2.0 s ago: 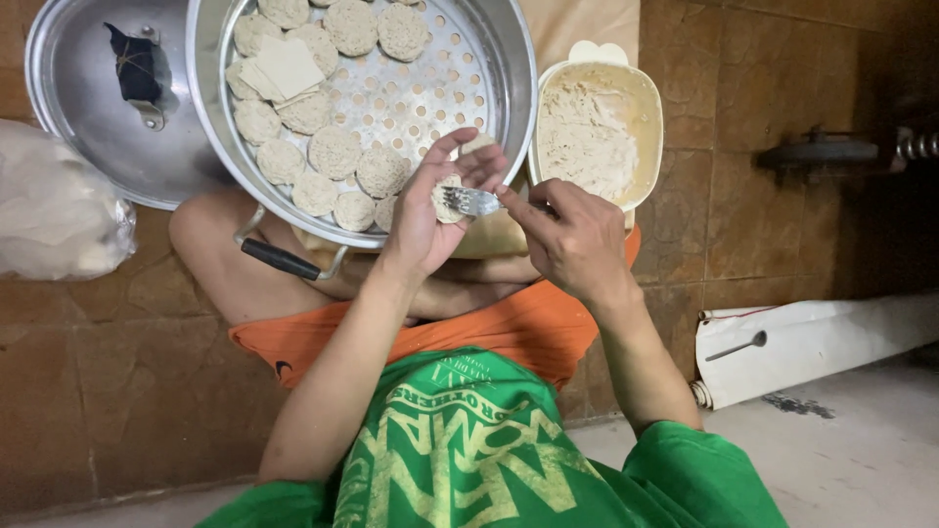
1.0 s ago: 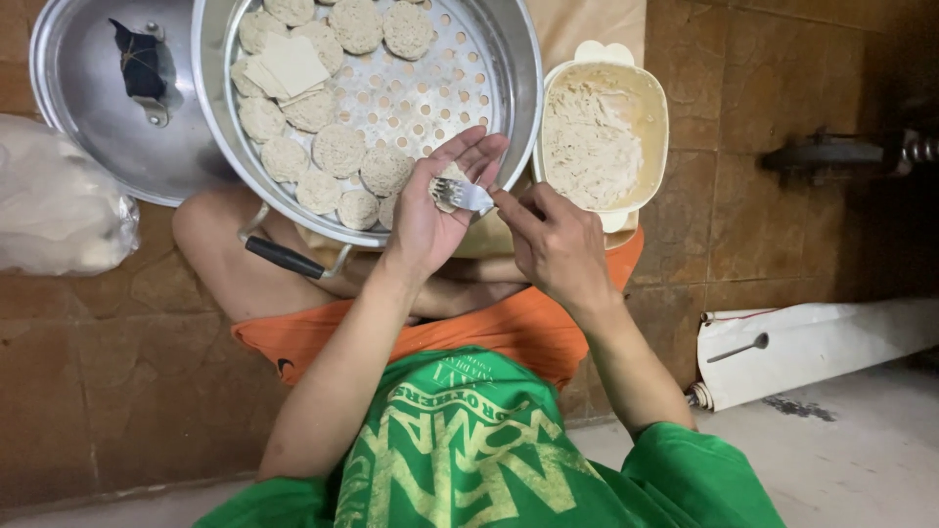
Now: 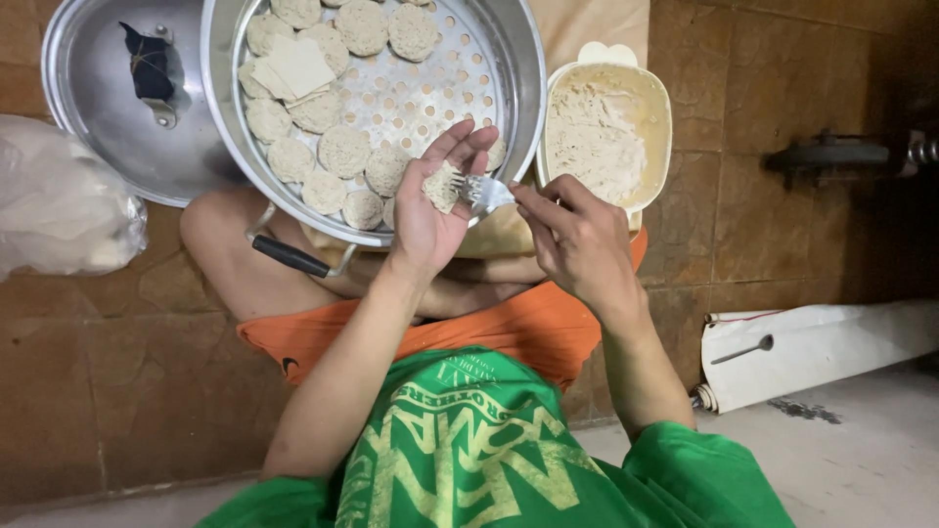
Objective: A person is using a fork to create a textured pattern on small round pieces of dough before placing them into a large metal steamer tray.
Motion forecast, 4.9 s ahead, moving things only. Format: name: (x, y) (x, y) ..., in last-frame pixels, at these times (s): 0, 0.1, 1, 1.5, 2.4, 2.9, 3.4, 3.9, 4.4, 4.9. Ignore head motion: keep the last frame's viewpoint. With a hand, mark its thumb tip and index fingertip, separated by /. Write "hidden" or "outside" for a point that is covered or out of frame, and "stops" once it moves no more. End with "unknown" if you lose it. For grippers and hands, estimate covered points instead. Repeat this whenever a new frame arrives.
metal fork: (502, 194) (487, 200) (500, 196) (497, 206) (502, 200) (477, 210) (478, 202) (495, 201) (481, 200) (498, 200)
right hand: (525, 206)/(511, 196) (515, 207)/(495, 201) (534, 202)/(514, 195) (526, 212)/(508, 208) (535, 206)/(518, 204) (505, 214)/(485, 208) (499, 214)/(483, 203) (527, 202)/(507, 200) (503, 213)/(491, 206) (528, 209)/(515, 205)

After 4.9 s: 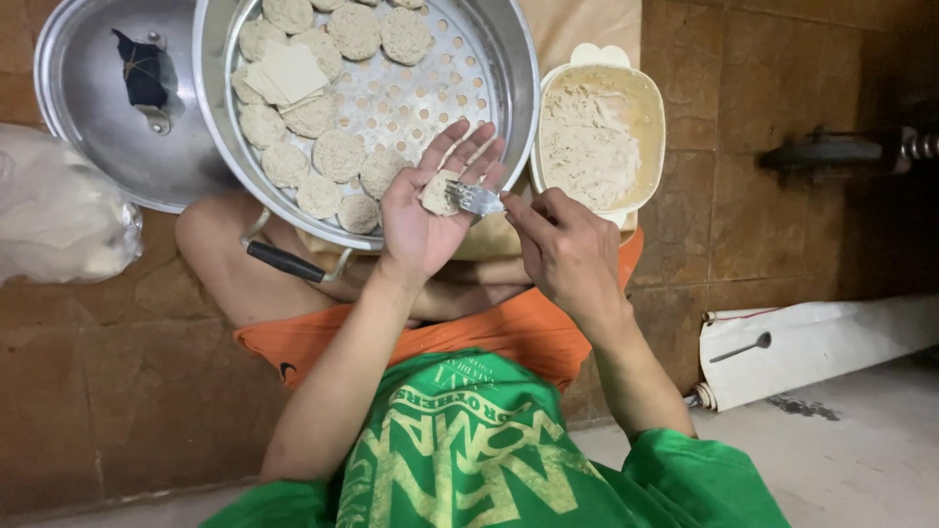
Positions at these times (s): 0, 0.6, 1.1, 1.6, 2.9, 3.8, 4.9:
metal fork: (491, 202) (490, 217) (501, 208) (481, 211) (474, 211) (486, 204) (497, 212)
right hand: (521, 211)/(508, 207) (515, 220)/(505, 222) (529, 212)/(516, 210) (504, 221)/(493, 217) (497, 218)/(487, 216) (507, 218)/(500, 211) (520, 212)/(517, 219)

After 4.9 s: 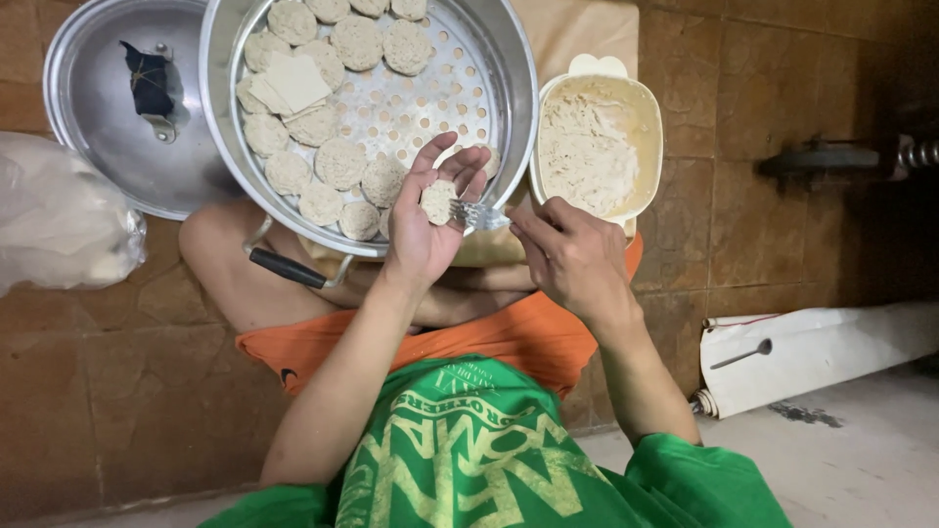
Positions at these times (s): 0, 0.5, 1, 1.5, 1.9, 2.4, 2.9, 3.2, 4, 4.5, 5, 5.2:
metal fork: (497, 219) (501, 217) (488, 220) (495, 216) (538, 204) (598, 168) (572, 142) stops
left hand: (436, 173)/(452, 137) (435, 175)/(450, 139) (440, 174)/(461, 144) (438, 174)/(455, 144) (425, 166)/(449, 140) (419, 162)/(446, 138) (431, 163)/(453, 143) (426, 158)/(455, 142) stops
right hand: (520, 219)/(517, 226) (521, 222)/(515, 219) (512, 221)/(501, 219) (519, 223)/(509, 221) (558, 218)/(546, 208) (609, 176)/(620, 186) (573, 140)/(595, 152) (589, 148)/(609, 168) (601, 136)/(604, 161) (584, 145)/(599, 167) (580, 136)/(589, 155) (581, 137)/(591, 162)

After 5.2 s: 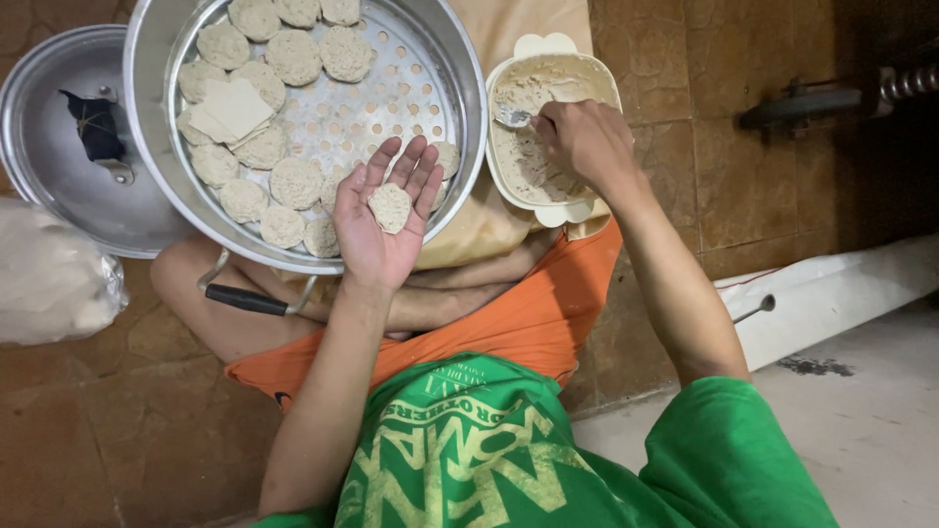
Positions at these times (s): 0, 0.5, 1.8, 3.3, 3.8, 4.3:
metal fork: (531, 119) (540, 110) (532, 123) (532, 122) (475, 173) (438, 207)
left hand: (365, 165)/(395, 144) (365, 164)/(395, 143) (370, 166)/(402, 146) (362, 167)/(397, 135) (358, 162)/(404, 127) (391, 169)/(409, 131)
right hand: (538, 119)/(553, 143) (548, 108)/(567, 129) (542, 119)/(560, 125) (543, 131)/(543, 135) (520, 204)/(488, 177) (484, 216)/(442, 198)

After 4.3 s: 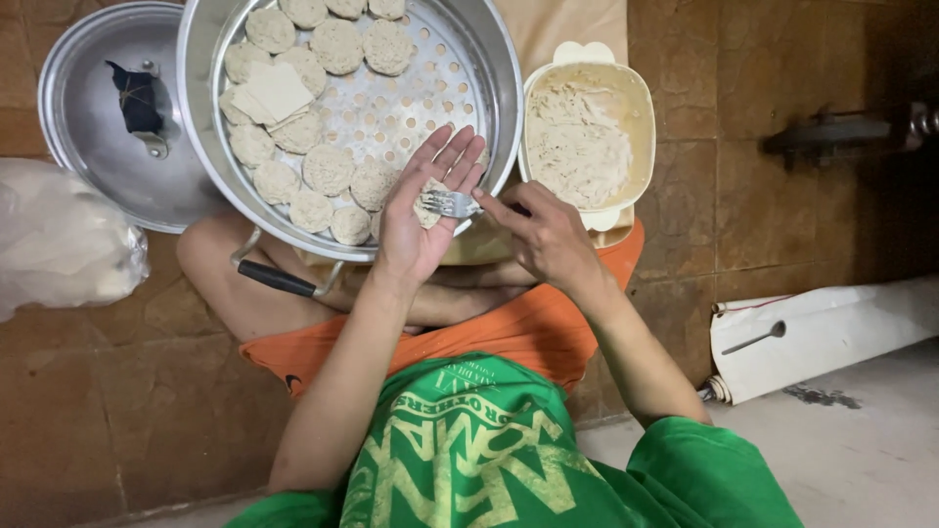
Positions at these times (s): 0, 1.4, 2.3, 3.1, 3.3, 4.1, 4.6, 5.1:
metal fork: (469, 205) (478, 210) (493, 201) (483, 204) (480, 208) (489, 202) (490, 204) (492, 212)
left hand: (428, 165)/(448, 128) (410, 158)/(461, 139) (415, 156)/(461, 140) (407, 155)/(458, 139) (404, 154)/(462, 139) (400, 152)/(464, 140) (404, 156)/(457, 139) (427, 172)/(443, 136)
right hand: (514, 218)/(475, 197) (525, 219)/(487, 203) (545, 217)/(505, 197) (529, 218)/(493, 204) (526, 222)/(490, 208) (535, 220)/(500, 203) (540, 218)/(501, 205) (536, 226)/(500, 209)

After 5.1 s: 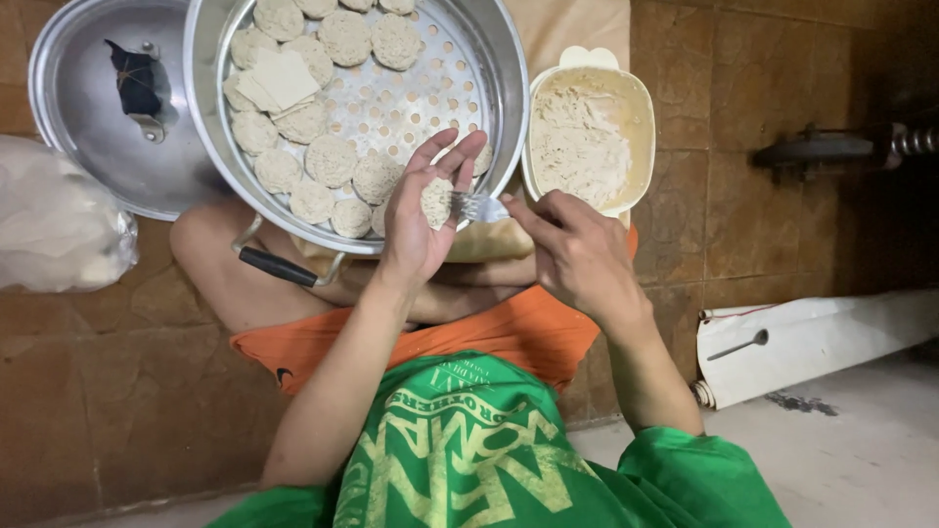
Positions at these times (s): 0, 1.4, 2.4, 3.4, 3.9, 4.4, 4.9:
metal fork: (497, 210) (466, 218) (469, 219) (477, 203) (469, 207) (479, 201) (486, 213)
left hand: (434, 168)/(452, 133) (424, 156)/(462, 138) (424, 166)/(456, 135) (430, 164)/(462, 133) (414, 155)/(456, 136) (417, 158)/(456, 133) (420, 163)/(456, 132)
right hand: (540, 226)/(506, 208) (510, 231)/(466, 209) (512, 234)/(482, 218) (516, 226)/(488, 206) (506, 232)/(478, 210) (516, 223)/(486, 200) (529, 229)/(496, 213)

